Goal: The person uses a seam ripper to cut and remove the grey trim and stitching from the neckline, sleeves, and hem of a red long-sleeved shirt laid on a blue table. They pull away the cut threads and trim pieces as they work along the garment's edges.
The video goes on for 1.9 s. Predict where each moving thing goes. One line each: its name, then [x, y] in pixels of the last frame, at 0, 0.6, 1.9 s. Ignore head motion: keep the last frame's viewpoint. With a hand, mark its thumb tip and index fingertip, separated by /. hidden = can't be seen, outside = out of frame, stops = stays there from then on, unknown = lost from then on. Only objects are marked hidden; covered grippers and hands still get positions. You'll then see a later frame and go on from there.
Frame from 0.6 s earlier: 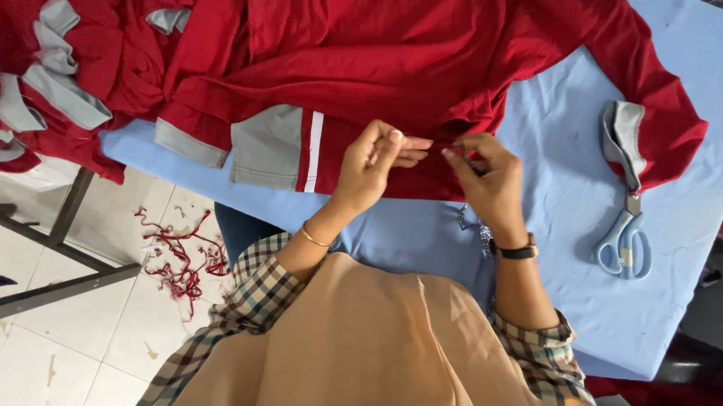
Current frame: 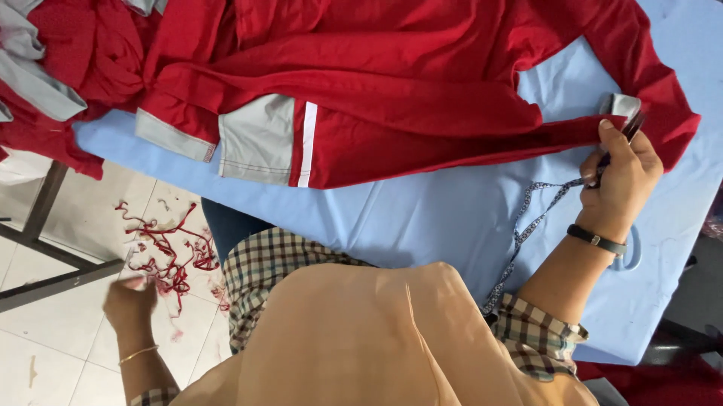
dark thread snips with patterned lanyard: [625, 134] [596, 175] [621, 109]
left hand: [156, 274]/[137, 281] [181, 259]/[187, 261] [183, 237]/[184, 238]
right hand: [607, 124]/[618, 159] [566, 179]/[574, 186] [591, 105]/[586, 112]

